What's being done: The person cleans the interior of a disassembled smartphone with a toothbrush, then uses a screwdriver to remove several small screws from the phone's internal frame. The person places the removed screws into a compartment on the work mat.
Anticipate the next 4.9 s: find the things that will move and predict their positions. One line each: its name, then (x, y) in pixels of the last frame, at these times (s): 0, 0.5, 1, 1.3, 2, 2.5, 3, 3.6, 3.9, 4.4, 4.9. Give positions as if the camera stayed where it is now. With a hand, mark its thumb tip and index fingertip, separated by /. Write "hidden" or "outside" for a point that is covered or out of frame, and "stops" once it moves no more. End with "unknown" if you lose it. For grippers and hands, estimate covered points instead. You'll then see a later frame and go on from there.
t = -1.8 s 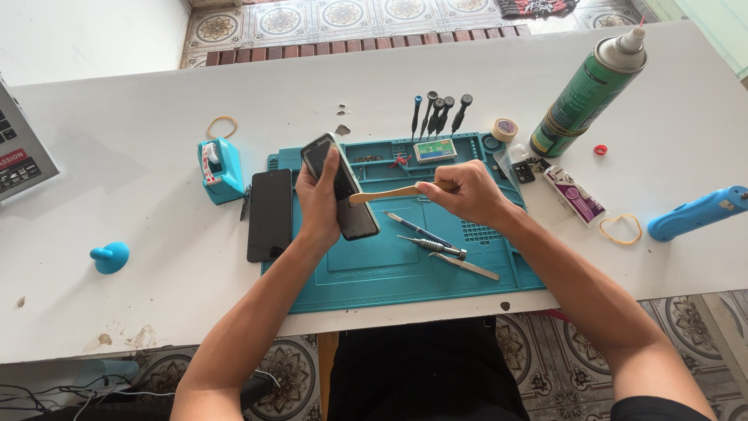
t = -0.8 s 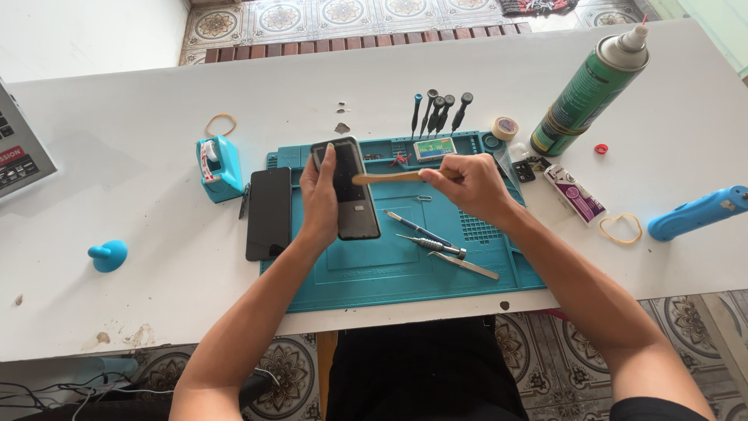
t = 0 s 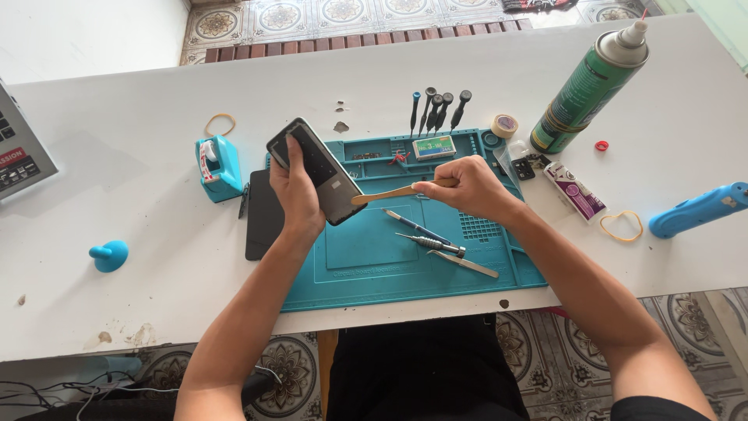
opened smartphone: (318, 171) (326, 162) (326, 168) (334, 174) (374, 214) (380, 218) (385, 207) (375, 192) (374, 193) (360, 188) (358, 191)
wooden toothbrush: (403, 192) (392, 199) (406, 175) (402, 177) (407, 164) (403, 168) (399, 179) (396, 218) (395, 207) (396, 224) (396, 224)
left hand: (288, 138)/(304, 142) (288, 153)/(305, 148) (288, 149)/(307, 145) (302, 148)/(319, 147) (365, 166)/(378, 179) (362, 166)/(373, 159) (338, 165)/(371, 173) (343, 159)/(364, 163) (343, 161)/(361, 159) (331, 149)/(349, 143) (333, 148)/(355, 153)
right hand: (418, 189)/(456, 200) (405, 201)/(439, 212) (424, 175)/(453, 191) (423, 175)/(454, 193) (425, 167)/(449, 186) (419, 171)/(447, 193) (414, 180)/(452, 202) (408, 215)/(450, 218) (405, 204)/(444, 213) (407, 221)/(446, 220) (407, 221)/(446, 220)

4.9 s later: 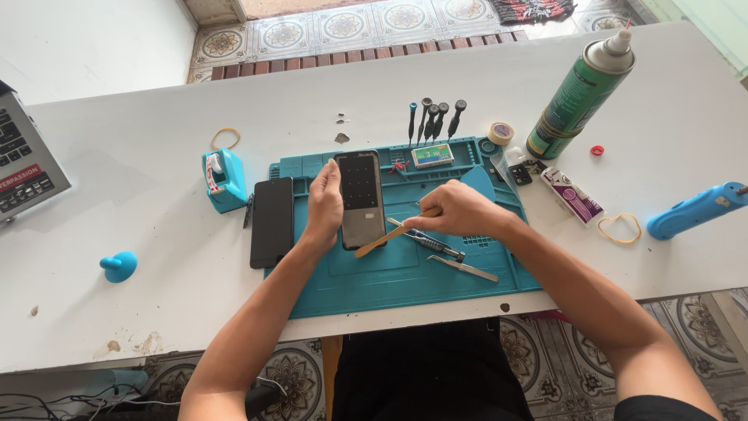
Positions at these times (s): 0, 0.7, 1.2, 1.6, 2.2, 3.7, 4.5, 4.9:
opened smartphone: (360, 200) (348, 195) (349, 197) (299, 191) (332, 183) (239, 159) (246, 171) (276, 174)
wooden toothbrush: (397, 232) (431, 190) (423, 207) stops
left hand: (334, 159)/(357, 163) (323, 158)/(347, 170) (347, 156)/(358, 176) (257, 150)/(314, 164) (316, 153)/(338, 169) (194, 127)/(234, 126) (232, 133)/(259, 146) (219, 146)/(297, 154)
right hand: (409, 229)/(447, 227) (442, 167)/(455, 188) (431, 189)/(447, 183) (437, 184)/(442, 178) (455, 252)/(472, 244) (419, 220)/(432, 222) (422, 212)/(436, 215) (423, 200)/(434, 200)

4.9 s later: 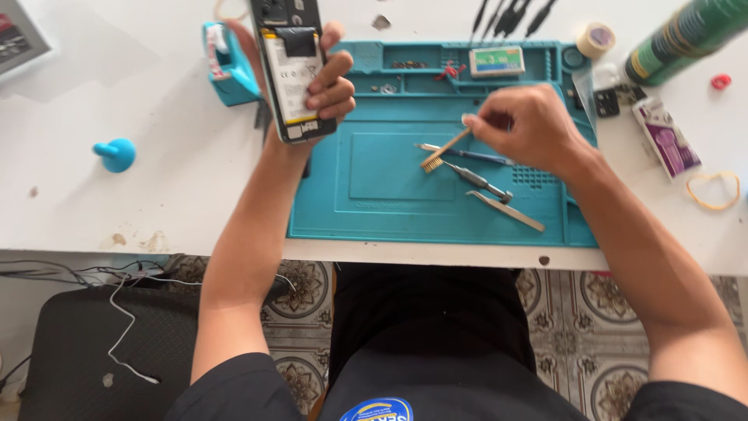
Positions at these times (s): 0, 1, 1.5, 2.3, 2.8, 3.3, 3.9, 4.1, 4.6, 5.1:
opened smartphone: (294, 64) (308, 42) (370, 84) (389, 114) (396, 111) (399, 115) (405, 125) (412, 137) (418, 160) (417, 162)
wooden toothbrush: (463, 136) (463, 128) (505, 72) (503, 88) stops
gray precision screwdriver: (477, 180) (477, 180) (477, 180) (477, 180) (477, 144) (485, 138) (505, 130) (528, 106) (513, 129) (507, 155)
blue-handled craft knife: (467, 154) (467, 154) (467, 154) (467, 154) (467, 154) (467, 154) (485, 141) (516, 131) (499, 140) (500, 171)
left hand: (224, 16)/(322, 40) outside/(321, 7) (370, 86)/(360, 48) (421, 108)/(387, 77) (425, 146)/(376, 69) (416, 141)/(389, 78) (421, 146)/(405, 70) (423, 161)/(427, 67) (425, 183)/(459, 123) (423, 186)/(454, 136)
right hand: (467, 121)/(478, 123) (481, 131)/(481, 119) (535, 74)/(540, 77) (466, 181)/(477, 157) (484, 152)/(488, 141) (471, 158)/(483, 141) (497, 153)/(507, 148) (518, 128)/(520, 127) (508, 149)/(517, 140) (500, 210)/(531, 175)

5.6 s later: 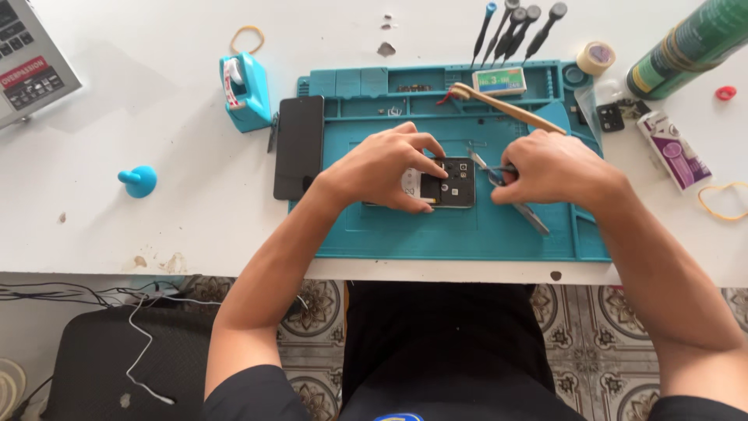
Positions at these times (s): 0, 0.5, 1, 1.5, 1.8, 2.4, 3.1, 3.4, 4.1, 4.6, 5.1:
wooden toothbrush: (508, 109) (508, 109) (508, 109) (508, 109) (508, 109) (498, 106) (566, 94) (591, 103) stops
gray precision screwdriver: (510, 171) (499, 166) (491, 142) (486, 140) (492, 149) (512, 107) (564, 85) (528, 123) (533, 120) (488, 147) (488, 142)
blue-handled craft knife: (497, 179) (501, 168) (485, 131) (464, 146) (446, 158) (366, 97) (370, 107) (373, 107) (381, 115) stops
curved metal tweezers: (526, 212) (527, 208) (495, 191) (458, 172) (433, 159) (362, 93) (356, 104) (357, 104) (356, 116) stops
left hand: (427, 212)/(443, 179) (424, 210)/(444, 172) (442, 172)/(441, 133) (422, 122)/(419, 131) (454, 169)/(441, 158) (371, 110)/(359, 111) (370, 119)/(338, 95) (379, 126)/(342, 101) (455, 195)/(459, 139) (449, 160)/(445, 136) (435, 144)/(432, 138)
right hand: (504, 196)/(528, 190) (501, 183)/(525, 182) (480, 151)/(485, 143) (461, 145)/(462, 133) (458, 150)/(462, 139) (496, 114)/(498, 100) (549, 98)/(560, 82) (522, 131)/(518, 111) (524, 127)/(520, 113) (468, 156)/(462, 140) (477, 153)/(465, 131)

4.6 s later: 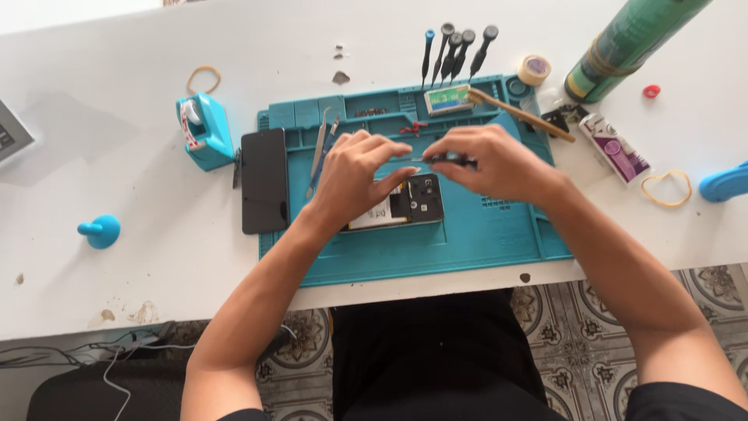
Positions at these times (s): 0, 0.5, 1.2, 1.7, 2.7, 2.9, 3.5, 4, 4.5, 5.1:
gray precision screwdriver: (450, 160) (449, 155) (459, 125) (457, 120) (441, 159) (442, 161) (439, 161) (442, 156) (447, 136) (442, 141)
left hand: (415, 175)/(408, 153) (400, 162)/(397, 157) (388, 143)/(387, 155) (367, 136)/(374, 159) (386, 147)/(390, 179) (387, 148)/(391, 178) (385, 146)/(389, 179) (395, 153)/(400, 180) (430, 224)/(423, 167) (425, 228)/(421, 172)
right hand: (433, 170)/(425, 156) (441, 167)/(427, 146) (445, 134)/(451, 115) (448, 132)/(460, 99) (439, 174)/(481, 145) (441, 173)/(484, 149) (439, 174)/(479, 150) (440, 170)/(475, 141) (439, 145)/(453, 107) (436, 154)/(444, 118)

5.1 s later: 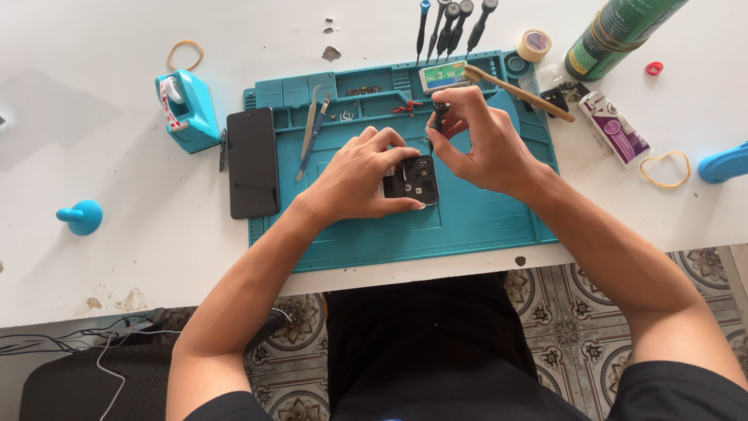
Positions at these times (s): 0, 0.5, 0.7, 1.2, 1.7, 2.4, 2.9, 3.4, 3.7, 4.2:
gray precision screwdriver: (437, 122) (433, 126) (431, 133) (434, 133) (430, 136) (433, 129) (476, 70) (472, 72) (450, 105) (439, 120)
left hand: (419, 211)/(415, 154) (420, 211)/(416, 154) (421, 212)/(416, 154) (421, 212)/(416, 155) (421, 213)/(418, 153) (421, 211)/(419, 129) (416, 212)/(416, 144) (417, 220)/(419, 157) (415, 198)/(399, 140) (413, 199)/(399, 140)
right hand: (431, 135)/(439, 96) (430, 140)/(432, 105) (428, 140)/(431, 122) (434, 153)/(439, 119) (430, 159)/(435, 124) (433, 145)/(444, 118) (468, 85)/(483, 52) (468, 85)/(485, 49) (454, 111)/(466, 70) (438, 134)/(442, 92)

